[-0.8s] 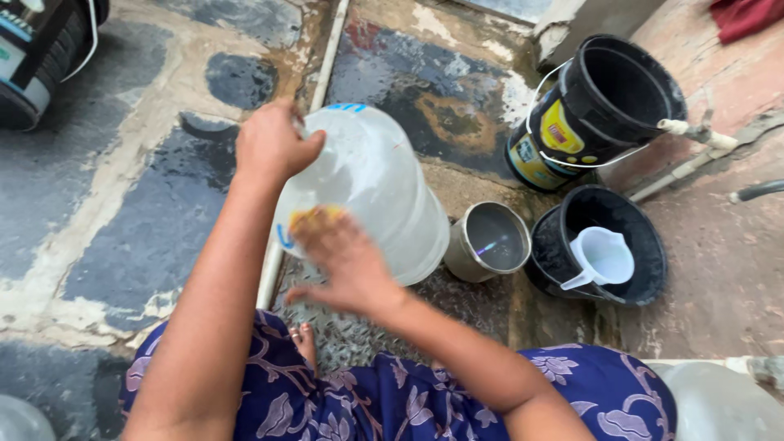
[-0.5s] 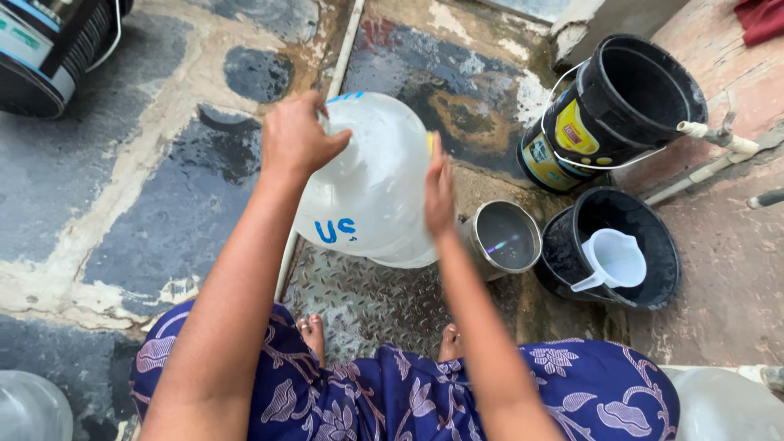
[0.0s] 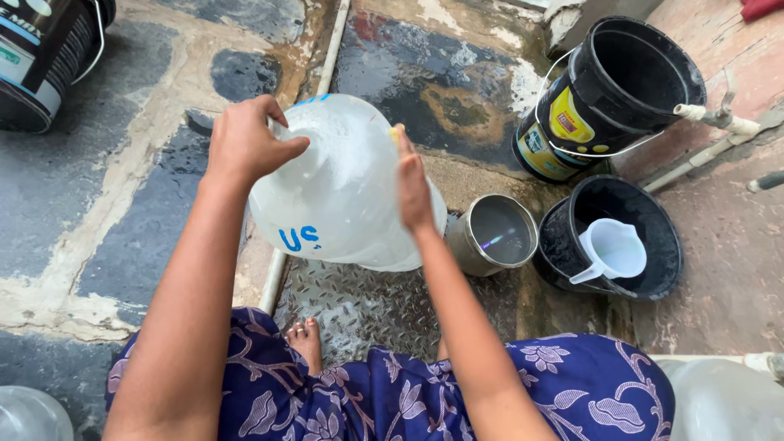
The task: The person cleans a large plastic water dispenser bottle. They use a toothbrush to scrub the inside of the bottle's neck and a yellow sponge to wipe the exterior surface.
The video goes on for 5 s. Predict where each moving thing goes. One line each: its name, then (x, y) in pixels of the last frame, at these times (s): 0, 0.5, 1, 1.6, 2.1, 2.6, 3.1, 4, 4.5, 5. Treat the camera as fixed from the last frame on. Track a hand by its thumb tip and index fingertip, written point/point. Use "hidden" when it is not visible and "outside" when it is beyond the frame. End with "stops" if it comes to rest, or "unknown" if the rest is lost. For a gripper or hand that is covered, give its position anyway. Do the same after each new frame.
large clear plastic water bottle: (343, 184) (344, 185) (339, 181) (342, 188) (342, 175) (339, 179) (331, 182) (328, 175) (328, 183) (324, 190)
yellow sponge: (396, 136) (398, 181) (401, 184) (428, 201) (393, 175) (390, 184) (444, 202) (426, 234) (435, 234) (361, 168)
left hand: (301, 145)/(277, 126) (292, 152)/(271, 129) (281, 138)/(254, 121) (283, 148)/(266, 128) (273, 142)/(252, 122) (267, 146)/(248, 127) (247, 140)/(228, 130) (242, 127)/(230, 121) (231, 136)/(220, 128) (224, 137)/(207, 136)
right hand: (402, 165)/(400, 133) (402, 219)/(403, 176) (389, 221)/(401, 182) (429, 206)/(423, 188) (370, 222)/(397, 180) (390, 221)/(397, 186) (448, 208)/(449, 193) (400, 252)/(431, 229) (472, 227)/(433, 221) (362, 210)/(366, 166)

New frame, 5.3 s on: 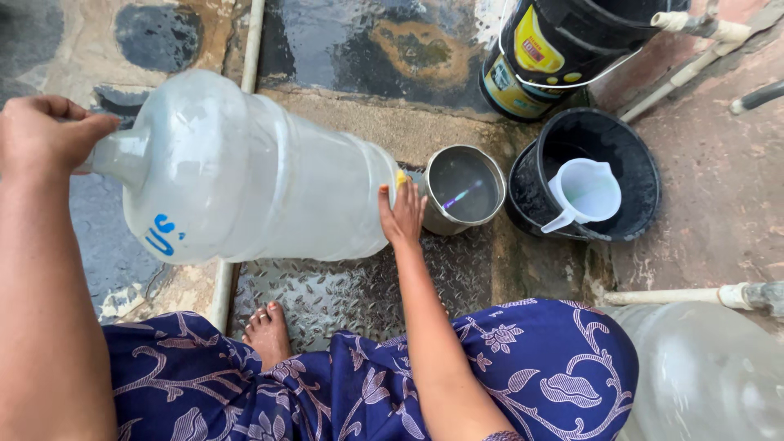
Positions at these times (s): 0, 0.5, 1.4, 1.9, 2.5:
yellow sponge: (402, 180) (349, 168) (466, 174) (271, 147) (269, 74)
left hand: (111, 127)/(90, 128) (115, 122)/(92, 129) (116, 120)/(90, 133) (130, 117)/(93, 115) (178, 117)/(133, 101)
right hand: (381, 185)/(404, 168) (323, 203)/(353, 165) (465, 172)/(469, 175) (261, 189)/(283, 137) (286, 64)/(279, 55)

